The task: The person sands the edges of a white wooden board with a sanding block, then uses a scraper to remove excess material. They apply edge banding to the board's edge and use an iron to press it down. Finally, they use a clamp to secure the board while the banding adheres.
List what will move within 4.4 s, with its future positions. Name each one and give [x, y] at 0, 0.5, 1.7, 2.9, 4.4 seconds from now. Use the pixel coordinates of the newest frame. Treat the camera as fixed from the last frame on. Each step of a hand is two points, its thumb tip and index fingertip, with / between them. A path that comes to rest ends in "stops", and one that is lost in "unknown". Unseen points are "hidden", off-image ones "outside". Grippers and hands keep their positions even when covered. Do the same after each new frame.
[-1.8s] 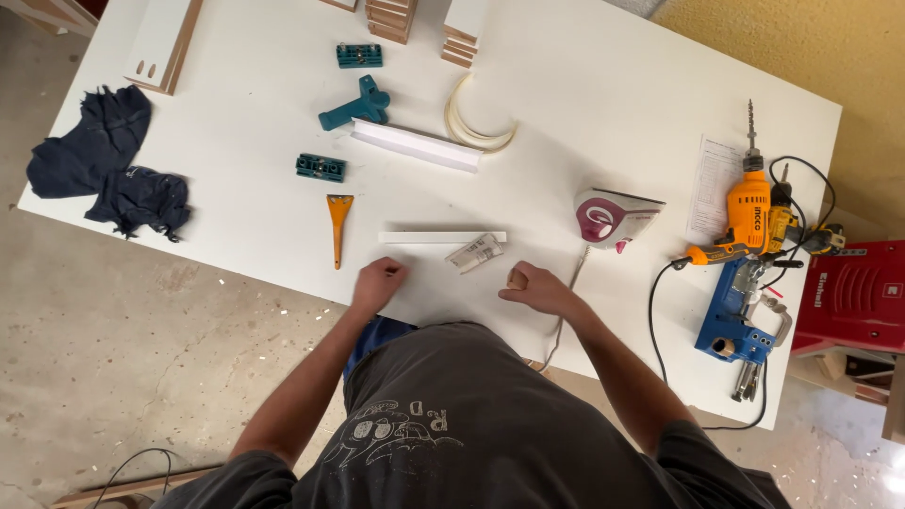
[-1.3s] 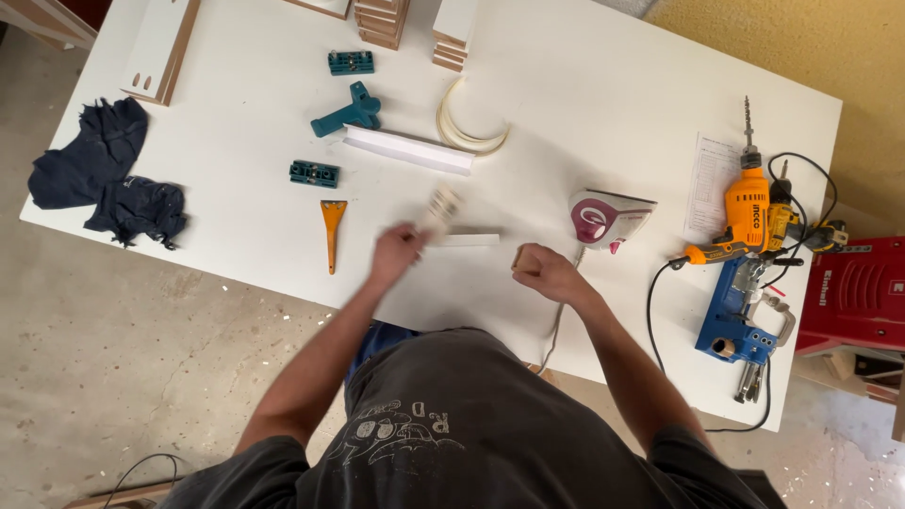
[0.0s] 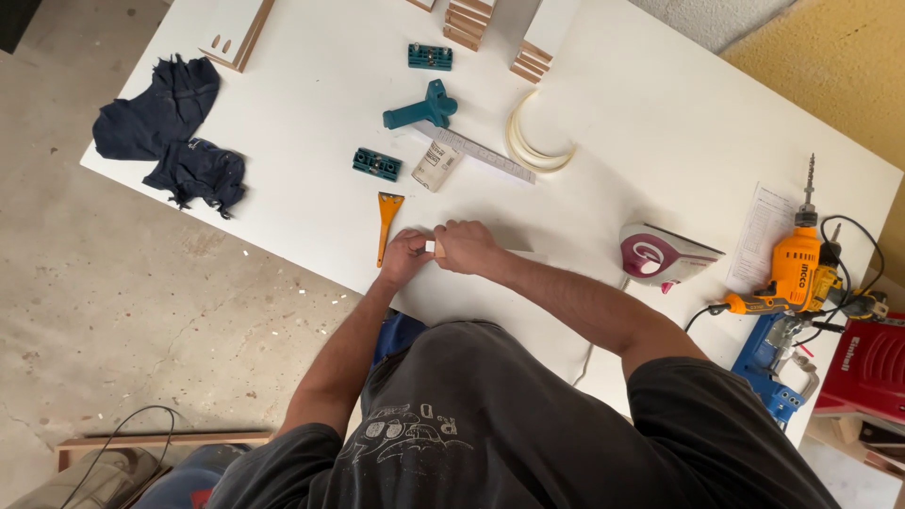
white wooden board: [488, 253] [480, 252] [472, 251] [476, 252] [465, 253]
small brown wooden block: [440, 249] [467, 255] [498, 256] [512, 259] [460, 204]
right hand: [439, 257]/[443, 235] [467, 270]/[470, 243] [503, 270]/[504, 247] [519, 274]/[523, 253] [453, 214]/[461, 191]

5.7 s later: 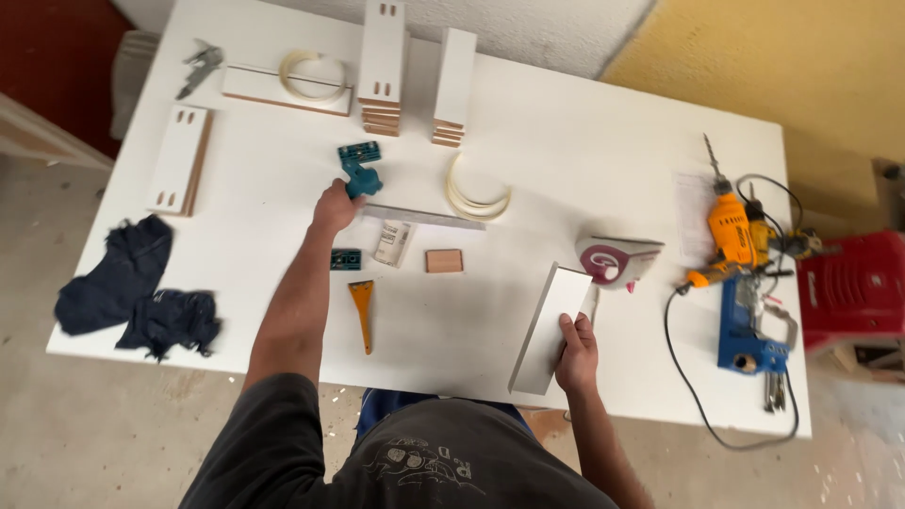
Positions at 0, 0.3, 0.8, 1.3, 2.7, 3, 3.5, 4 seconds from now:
white wooden board: [550, 329] [493, 312] [450, 451] outside outside outside outside outside
teal end cutter with handle: [359, 181] [345, 268] [370, 449] outside outside outside outside outside
left hand: [365, 195]/[345, 192] [349, 267]/[350, 265] [377, 451]/[349, 428] outside outside outside outside outside
right hand: [567, 317]/[564, 316] [500, 295]/[496, 288] [439, 439]/[435, 435] outside outside outside outside outside

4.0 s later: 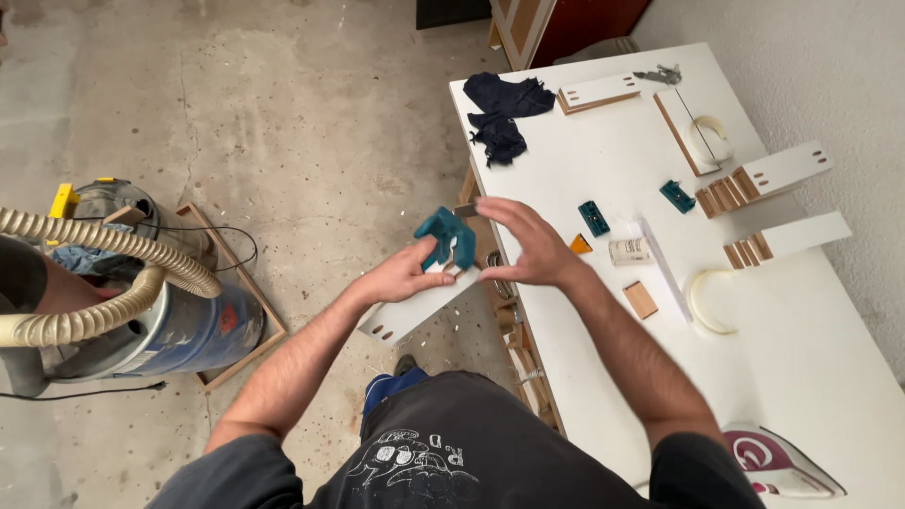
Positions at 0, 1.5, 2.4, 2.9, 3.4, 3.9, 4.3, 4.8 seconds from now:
white wooden board: [420, 298] [569, 294] [629, 369] [604, 285] [598, 149] [619, 183] [598, 324] [570, 379]
teal end cutter with handle: [443, 242] [451, 250] [609, 158] [625, 149] stops
small teal rectangular edge trimmer: [594, 218] [594, 218] [594, 218] [594, 218] [590, 211] [622, 253] [549, 364] [463, 372]
left hand: [450, 282]/[438, 262] [464, 269]/[456, 262] [603, 170]/[597, 155] [623, 167]/[632, 146] [614, 142]/[603, 148] [633, 181]/[622, 185] [598, 334]/[615, 336] [571, 393]/[596, 400]
right hand: [474, 282]/[473, 210] [559, 288]/[582, 277] [639, 360]/[631, 366] [612, 273]/[608, 289] [600, 203]/[614, 193] [652, 231]/[661, 221] [581, 351]/[590, 366] [480, 371]/[485, 384]

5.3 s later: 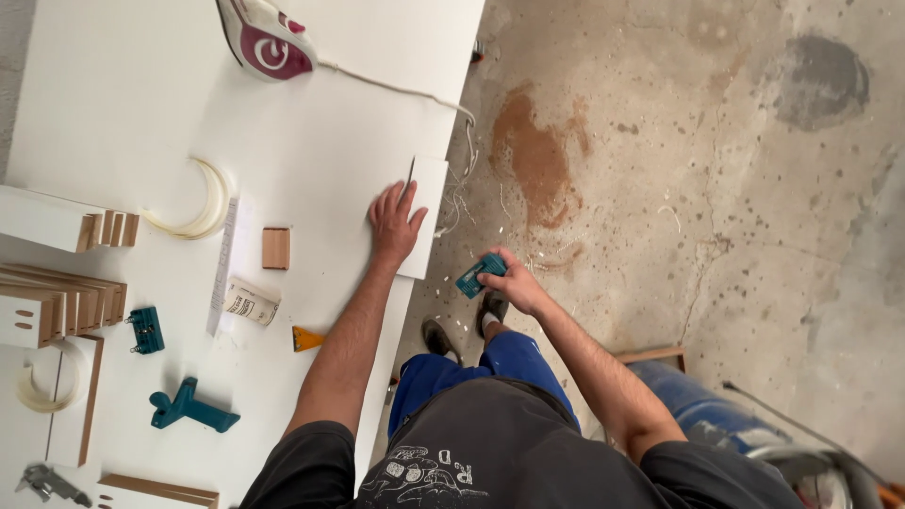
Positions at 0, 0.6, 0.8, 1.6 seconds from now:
white wooden board: [421, 218] [418, 240] stops
small teal rectangular edge trimmer: [481, 274] [438, 309] [431, 308] [446, 226]
left hand: [426, 208]/[414, 182] [424, 233]/[418, 210] [423, 232]/[418, 209] [417, 234]/[416, 211]
right hand: [480, 278]/[484, 255] [435, 304]/[438, 286] [425, 304]/[431, 287] [430, 213]/[440, 199]

